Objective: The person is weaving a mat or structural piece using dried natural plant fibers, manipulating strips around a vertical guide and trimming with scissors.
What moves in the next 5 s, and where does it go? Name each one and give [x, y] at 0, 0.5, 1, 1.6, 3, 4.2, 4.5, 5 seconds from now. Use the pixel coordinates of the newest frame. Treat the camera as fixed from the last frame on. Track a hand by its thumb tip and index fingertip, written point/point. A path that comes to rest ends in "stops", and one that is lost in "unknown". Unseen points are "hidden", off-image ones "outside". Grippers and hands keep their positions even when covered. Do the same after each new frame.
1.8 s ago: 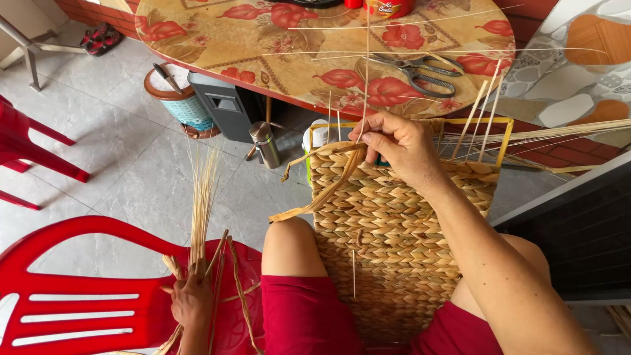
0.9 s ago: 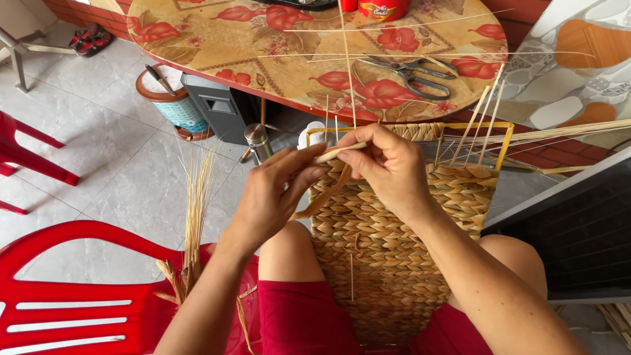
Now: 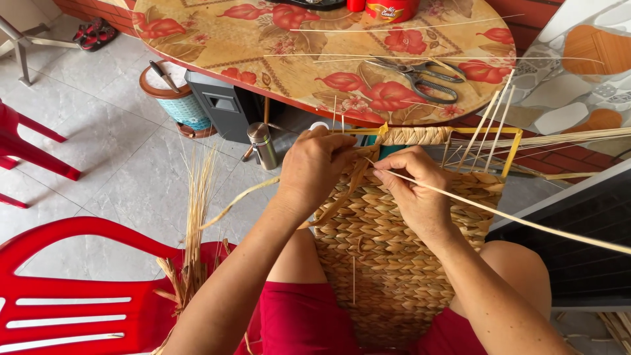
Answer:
pale narrow dried fiber strip: [258, 185] [281, 190] [296, 178] hidden [271, 115] [236, 167] [283, 179] [303, 172]
wide brown dried fiber strip: [343, 197] [315, 163] [286, 128] [285, 166] [165, 97] [329, 164] [289, 155] [256, 133]
long thin guide stick: [503, 214] [361, 64] stops
left hand: [353, 156]/[352, 141] [347, 192]/[349, 146] [331, 159]/[323, 143] [343, 169]/[338, 146] [326, 165]/[321, 152] [322, 182]/[320, 154] [296, 158]/[294, 147] [318, 173]/[306, 161]
right hand: [376, 173]/[381, 169] [356, 129]/[359, 127] [344, 146]/[351, 143] [346, 143]/[343, 144] [333, 145]/[334, 140] [349, 126]/[347, 119] [315, 172]/[313, 147] [326, 140]/[331, 127]

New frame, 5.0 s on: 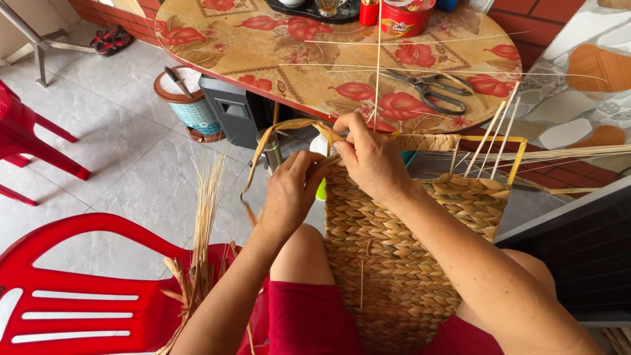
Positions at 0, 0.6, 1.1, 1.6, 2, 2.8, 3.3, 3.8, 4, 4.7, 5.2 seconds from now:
pale narrow dried fiber strip: [320, 165] [320, 184] [315, 186] [315, 186] [315, 186] [254, 191] [271, 134] hidden hidden hidden hidden
wide brown dried fiber strip: [271, 133] [287, 164] [343, 162] [292, 136] [223, 153] [248, 117] [238, 145] [293, 167] [279, 171] [292, 157] [284, 158]
long thin guide stick: [378, 67] [378, 67] [378, 67] [378, 67] [378, 67] [378, 67] [378, 67] [442, 74] [456, 87] [468, 67] [444, 59]
left hand: [328, 172]/[317, 160] [329, 148]/[340, 135] [308, 143]/[318, 145] [278, 135]/[284, 136] [177, 134]/[195, 125] [314, 179]/[311, 166] [316, 156]/[322, 151] [320, 164]/[332, 150] [319, 154]/[329, 153] [319, 154]/[322, 148] [318, 155]/[331, 142]
right hand: [337, 141]/[342, 129] [346, 166]/[342, 147] [388, 133]/[377, 129] [411, 122]/[401, 120] [309, 165]/[311, 152] [312, 147]/[312, 145] [316, 144]/[313, 150] [370, 134]/[351, 145] [363, 134]/[348, 138] [352, 155]/[336, 149] [349, 145]/[354, 146]

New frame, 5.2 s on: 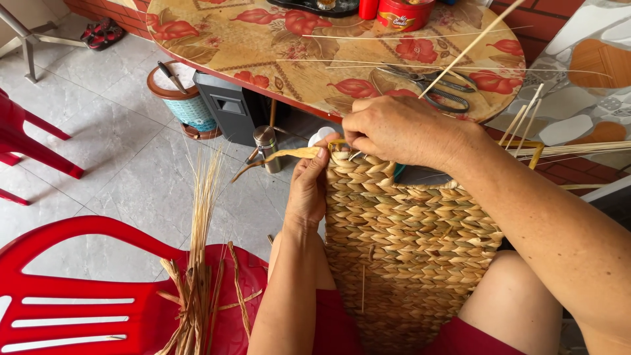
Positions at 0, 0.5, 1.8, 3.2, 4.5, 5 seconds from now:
pale narrow dried fiber strip: hidden hidden hidden [364, 166] [368, 229] [371, 224]
wide brown dried fiber strip: [286, 153] [299, 154] [285, 187] [295, 214] [399, 151] [403, 157]
long thin guide stick: [465, 51] [482, 55] [399, 49] [393, 58] stops
left hand: [321, 150]/[335, 137] [321, 148]/[338, 148] [335, 151]/[334, 144] [330, 164]/[338, 154] [349, 147]/[351, 134] [353, 140]/[354, 137]
right hand: [355, 141]/[361, 142] [361, 144]/[349, 148] [361, 146]/[353, 140] [364, 184]/[373, 150] [408, 162]/[430, 160] [376, 185]/[387, 178]

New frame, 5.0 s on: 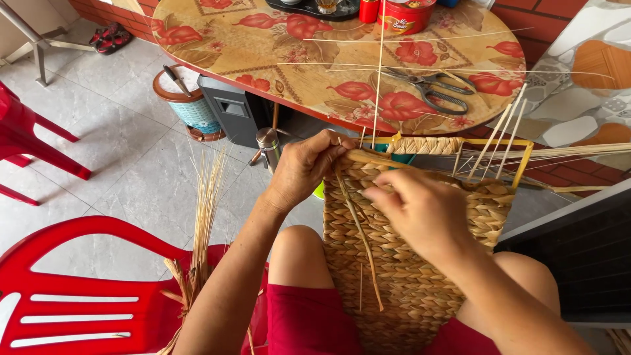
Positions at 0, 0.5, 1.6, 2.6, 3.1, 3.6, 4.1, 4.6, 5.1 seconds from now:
pale narrow dried fiber strip: [360, 232] [348, 185] [478, 168] [378, 153] [448, 163] [488, 151] [432, 170] [404, 184] [427, 200]
wide brown dried fiber strip: [394, 164] [416, 171] [381, 208] [382, 202] [373, 191] [414, 99] [421, 182] [427, 119] [404, 149]
long thin guide stick: [379, 71] [379, 71] [379, 71] [379, 71] [379, 71] [379, 71] [387, 88] [406, 144] [421, 89]
left hand: [344, 148]/[346, 144] [339, 143]/[340, 142] [355, 153]/[356, 144] [354, 145]/[362, 143] [359, 146]/[354, 138] [365, 147]/[357, 142] [370, 166]/[369, 155] [368, 144]/[362, 139] [383, 150]/[379, 149]
right hand: [369, 192]/[380, 184] [355, 196]/[360, 188] [364, 165]/[373, 143] [387, 160]/[397, 157] [376, 211]/[390, 198] [379, 171]/[382, 161] [378, 117]/[380, 120] [427, 140]/[406, 138] [408, 165]/[417, 150]

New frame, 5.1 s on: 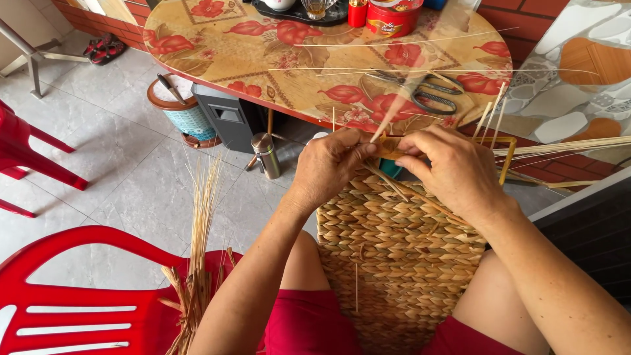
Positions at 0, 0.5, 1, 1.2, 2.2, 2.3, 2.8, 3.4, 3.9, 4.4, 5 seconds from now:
pale narrow dried fiber strip: [419, 197] [375, 172] [390, 154] [402, 157] hidden hidden hidden [382, 116] [378, 122] hidden hidden
wide brown dried fiber strip: [394, 148] hidden hidden hidden [408, 171] stops
long thin guide stick: [409, 89] [377, 64] [435, 66] [371, 119] [309, 64] [377, 63] [371, 71] stops
left hand: [374, 149]/[370, 149] [367, 148]/[362, 130] [379, 162]/[373, 144] [375, 159]/[367, 151] [374, 162]/[360, 156] [373, 160]/[363, 151] [344, 163]/[336, 159] [373, 181]/[377, 149] [375, 172]/[375, 146] [388, 188]/[382, 151] [393, 186]/[376, 150]
right hand: [399, 164]/[407, 149] [378, 186]/[398, 160] [397, 156]/[395, 148] [392, 138]/[388, 131] [375, 140]/[357, 144] [372, 147]/[360, 150] [387, 142]/[377, 148] [390, 115]/[379, 121] [393, 128]/[384, 133] [388, 143]/[378, 141] [384, 137]/[365, 133]

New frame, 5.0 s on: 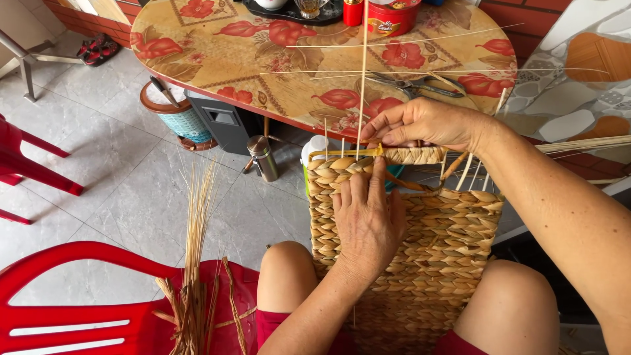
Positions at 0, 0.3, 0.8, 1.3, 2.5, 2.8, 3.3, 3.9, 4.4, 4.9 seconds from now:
left hand: [394, 194]/[376, 157] [396, 198]/[378, 159] [394, 193]/[382, 160] [398, 197]/[382, 157] [399, 188]/[382, 156] [401, 201]/[382, 158] [382, 177]/[375, 164] [385, 164]/[378, 160] [383, 167]/[378, 161] [383, 157]/[370, 159]
right hand: [384, 141]/[364, 137] [389, 140]/[372, 133] [393, 148]/[376, 146] [395, 145]/[384, 148] [387, 143]/[382, 148] [390, 147]/[381, 151] [389, 155]/[383, 161] [387, 153]/[382, 161] [384, 153]/[377, 159] [381, 146]/[375, 149]

